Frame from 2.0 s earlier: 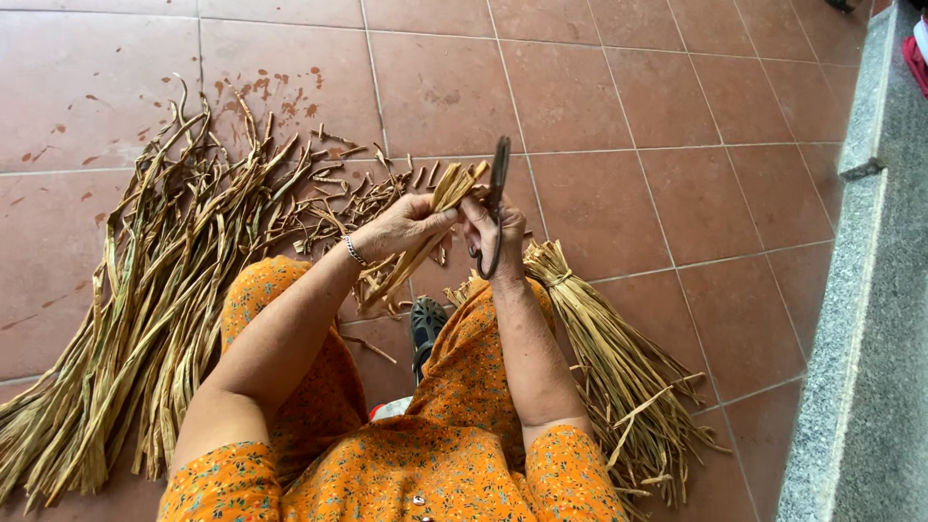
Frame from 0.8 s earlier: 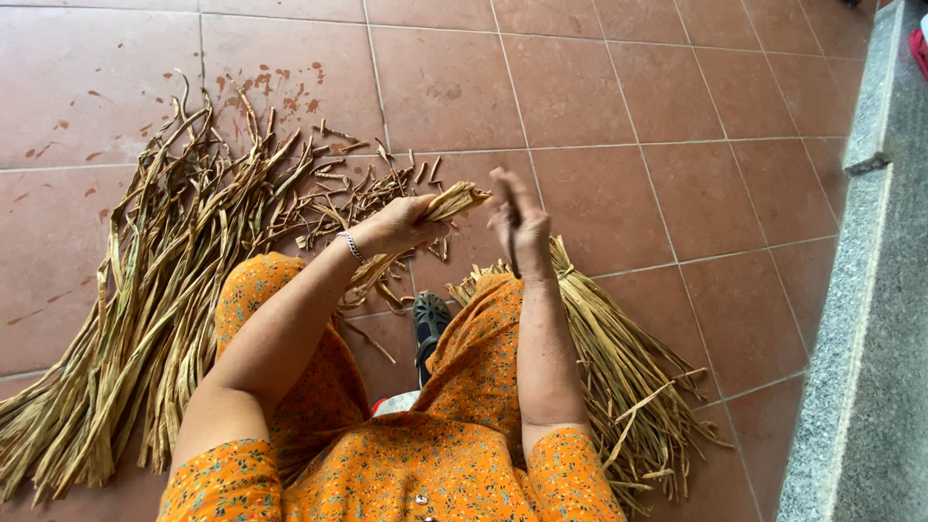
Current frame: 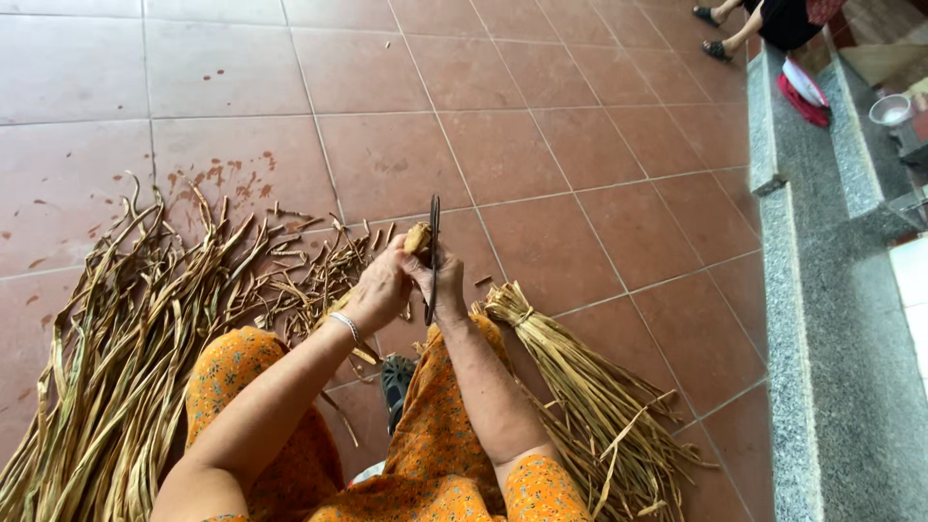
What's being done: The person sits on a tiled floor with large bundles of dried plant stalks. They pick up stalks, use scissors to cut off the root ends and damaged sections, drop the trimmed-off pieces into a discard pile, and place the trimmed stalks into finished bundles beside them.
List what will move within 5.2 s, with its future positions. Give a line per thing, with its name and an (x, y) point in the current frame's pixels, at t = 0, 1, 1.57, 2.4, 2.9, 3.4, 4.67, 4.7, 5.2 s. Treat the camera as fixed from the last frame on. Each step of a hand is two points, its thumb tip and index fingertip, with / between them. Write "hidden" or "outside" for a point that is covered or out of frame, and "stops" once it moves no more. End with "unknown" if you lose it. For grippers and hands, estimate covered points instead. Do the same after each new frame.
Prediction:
black metal scissors: (434, 255) (391, 321) (459, 287) (390, 407) (379, 419) (410, 282) (405, 272) (405, 273) (456, 255)
handful of dried stalks: (402, 268) (353, 266) (360, 256) (299, 276) (305, 272) (303, 256) (329, 265) stops
left hand: (410, 271)/(410, 244) (351, 227)/(369, 235) (326, 208)/(333, 216) (249, 184)/(260, 190) (307, 200)/(318, 190) (346, 230)/(343, 229) (353, 261)/(359, 235) (354, 262)/(360, 235) (348, 257)/(351, 241)
right hand: (401, 253)/(409, 240) (362, 300)/(366, 297) (440, 283)/(434, 286) (388, 419)/(391, 406) (380, 436)/(360, 408) (392, 288)/(397, 262) (399, 263)/(390, 262) (400, 264)/(391, 263) (466, 235)/(437, 248)

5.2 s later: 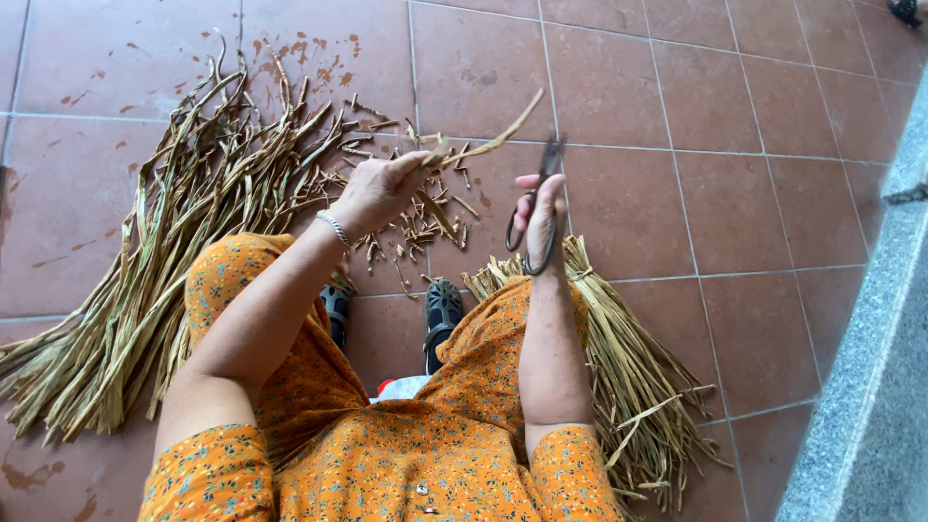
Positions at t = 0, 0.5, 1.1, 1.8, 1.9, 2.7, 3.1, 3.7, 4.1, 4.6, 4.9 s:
black metal scissors: (541, 200) (529, 206) (513, 216) (538, 216) (550, 216) (512, 203) (528, 202) (539, 207) (543, 209) (501, 204) (453, 196)
handful of dried stalks: (406, 174) (402, 186) (398, 215) (379, 194) (370, 188) (346, 172) (333, 178) (296, 159) (290, 153) (343, 168) (413, 174)
left hand: (423, 176)/(430, 157) (421, 191)/(439, 169) (425, 224)/(449, 205) (402, 207)/(420, 177) (403, 204)/(413, 166) (364, 150)/(382, 134) (348, 151)/(363, 140) (307, 127)/(320, 123) (302, 122)/(314, 113) (357, 119)/(368, 104) (397, 145)/(424, 124)
right hand: (560, 179)/(520, 186) (536, 189)/(510, 194) (537, 209)/(483, 205) (570, 198)/(514, 207) (588, 197)/(528, 200) (541, 187)/(485, 184) (562, 199)/(508, 170) (578, 201)/(513, 180) (572, 198)/(521, 200) (477, 191)/(472, 189) (423, 185)/(433, 170)

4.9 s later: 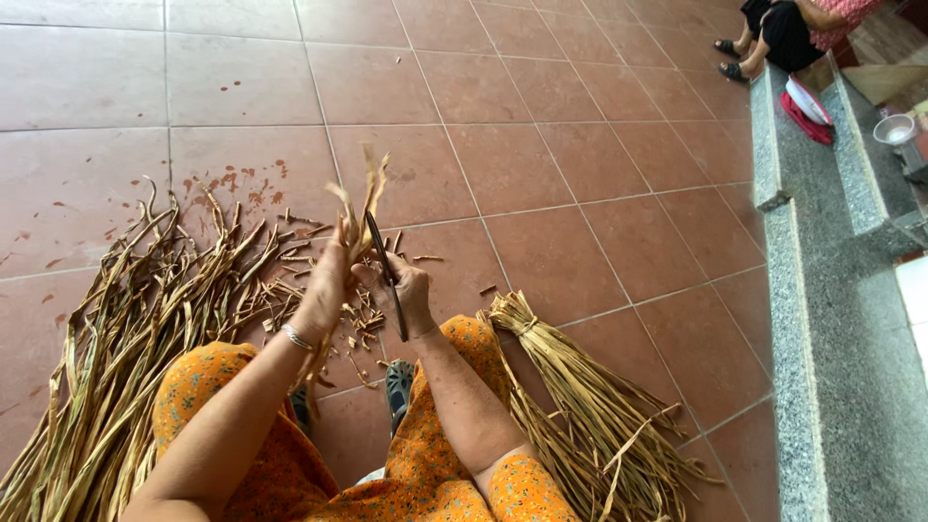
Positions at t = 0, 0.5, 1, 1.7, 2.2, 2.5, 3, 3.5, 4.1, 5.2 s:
black metal scissors: (387, 273) (387, 270) (383, 275) (411, 263) (612, 298) (635, 441) outside outside (566, 302) (437, 266)
handful of dried stalks: (348, 261) (357, 259) (357, 284) (387, 255) (572, 279) (576, 380) (536, 452) hidden hidden hidden
left hand: (330, 238)/(351, 218) (353, 248)/(373, 259) (345, 248)/(358, 287) (381, 272)/(367, 230) (367, 269)/(350, 227) (358, 281)/(347, 242) (368, 290)/(363, 254) (188, 249)/(179, 238) (137, 377)/(133, 369) (242, 411)/(205, 399)
right hand: (358, 268)/(366, 254) (360, 264)/(360, 260) (360, 273)/(361, 276) (392, 248)/(381, 252) (603, 275)/(591, 279) (641, 407)/(629, 419) (606, 500)/(598, 506) (595, 512)/(573, 517) (590, 284)/(560, 285) (446, 238)/(422, 250)

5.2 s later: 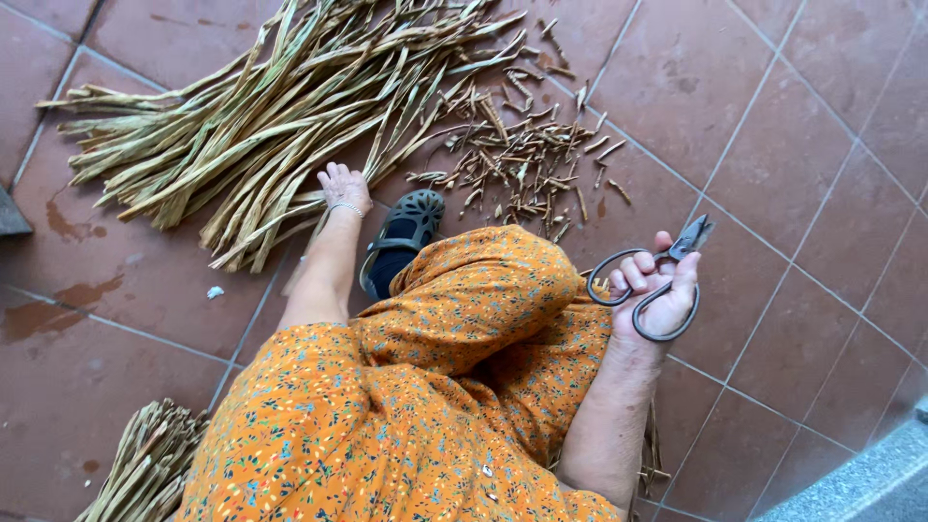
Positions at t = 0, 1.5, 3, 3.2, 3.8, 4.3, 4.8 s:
black metal scissors: (660, 271) (712, 270) (704, 268) (701, 265) (689, 261) (676, 258) (701, 266)
handful of dried stalks: (362, 177) (660, 239) (638, 179) (640, 185) (631, 189) (625, 197) (619, 145)
left hand: (375, 199)/(356, 163) (667, 182)/(656, 227) (662, 194)/(685, 149) (660, 209)/(687, 162) (667, 201)/(674, 182) (663, 208)/(675, 188) (651, 150)/(643, 158)
right hand: (702, 258)/(662, 242) (666, 259)/(683, 234) (684, 247)/(740, 245) (694, 249)/(728, 233) (702, 258)/(685, 216) (702, 259)/(651, 235) (742, 275)/(685, 234)

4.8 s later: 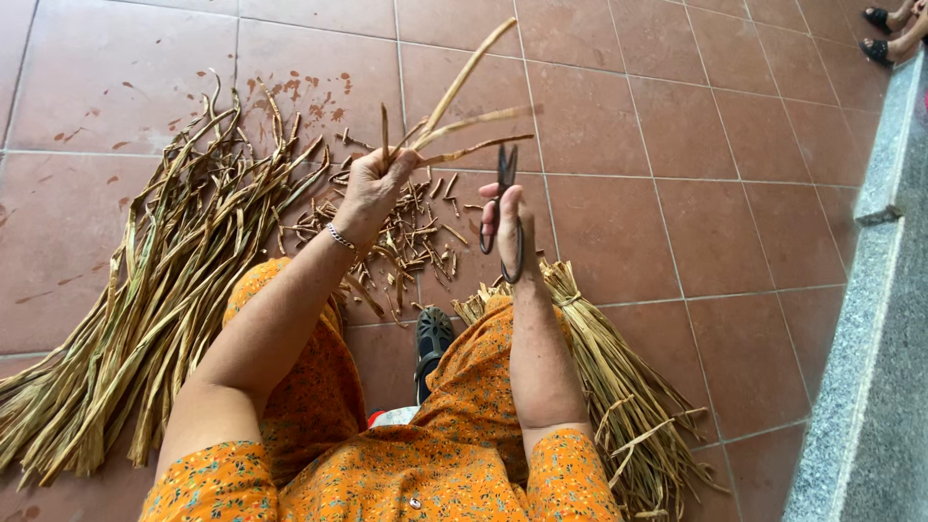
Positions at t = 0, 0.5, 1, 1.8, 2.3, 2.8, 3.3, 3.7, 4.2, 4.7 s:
black metal scissors: (503, 206) (497, 206) (514, 203) (539, 203) (551, 204) (467, 201) (466, 192) stops
handful of dried stalks: (392, 167) (396, 173) (394, 179) (396, 197) (394, 179) (442, 187) (445, 192) stops
left hand: (411, 156)/(418, 165) (417, 164)/(421, 172) (418, 172)/(422, 179) (422, 196)/(427, 203) (425, 181)/(428, 168) (457, 212)/(464, 150) (438, 226)/(466, 165) stops
right hand: (520, 191)/(485, 194) (506, 193)/(475, 203) (537, 186)/(497, 185) (564, 186)/(520, 184) (574, 177)/(535, 187) (435, 196)/(455, 176) (442, 183)/(442, 180) stops

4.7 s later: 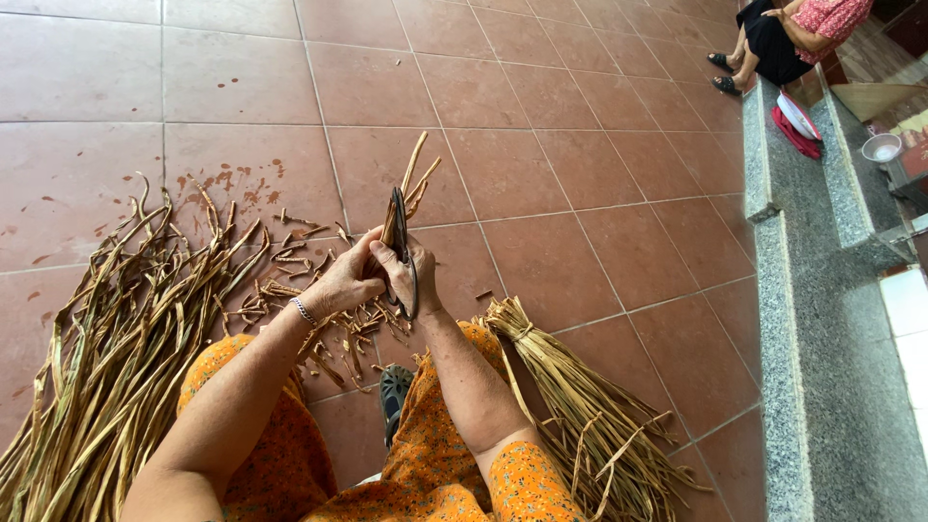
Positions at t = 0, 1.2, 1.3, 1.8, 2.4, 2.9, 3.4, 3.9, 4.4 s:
black metal scissors: (399, 248) (396, 253) (398, 253) (444, 243) (386, 321) (366, 388) (362, 405) (359, 420) (389, 353)
handful of dried stalks: (381, 251) (379, 258) (381, 255) (400, 250) (302, 255) (233, 247) (229, 265) (219, 278) (267, 271)
left hand: (382, 285)/(396, 229) (386, 292)/(391, 235) (381, 296)/(388, 236) (386, 266)/(384, 258) (282, 202)/(291, 215) (184, 195)/(208, 195) (167, 183)/(180, 191) (168, 201)/(188, 200) (268, 201)/(243, 188)
right hand: (376, 242)/(379, 239) (375, 251)/(378, 248) (376, 249)/(379, 249) (423, 227)/(422, 232) (355, 328)/(356, 322) (366, 399)/(373, 384) (364, 418)/(374, 404) (372, 442)/(374, 407) (372, 370)/(370, 346)

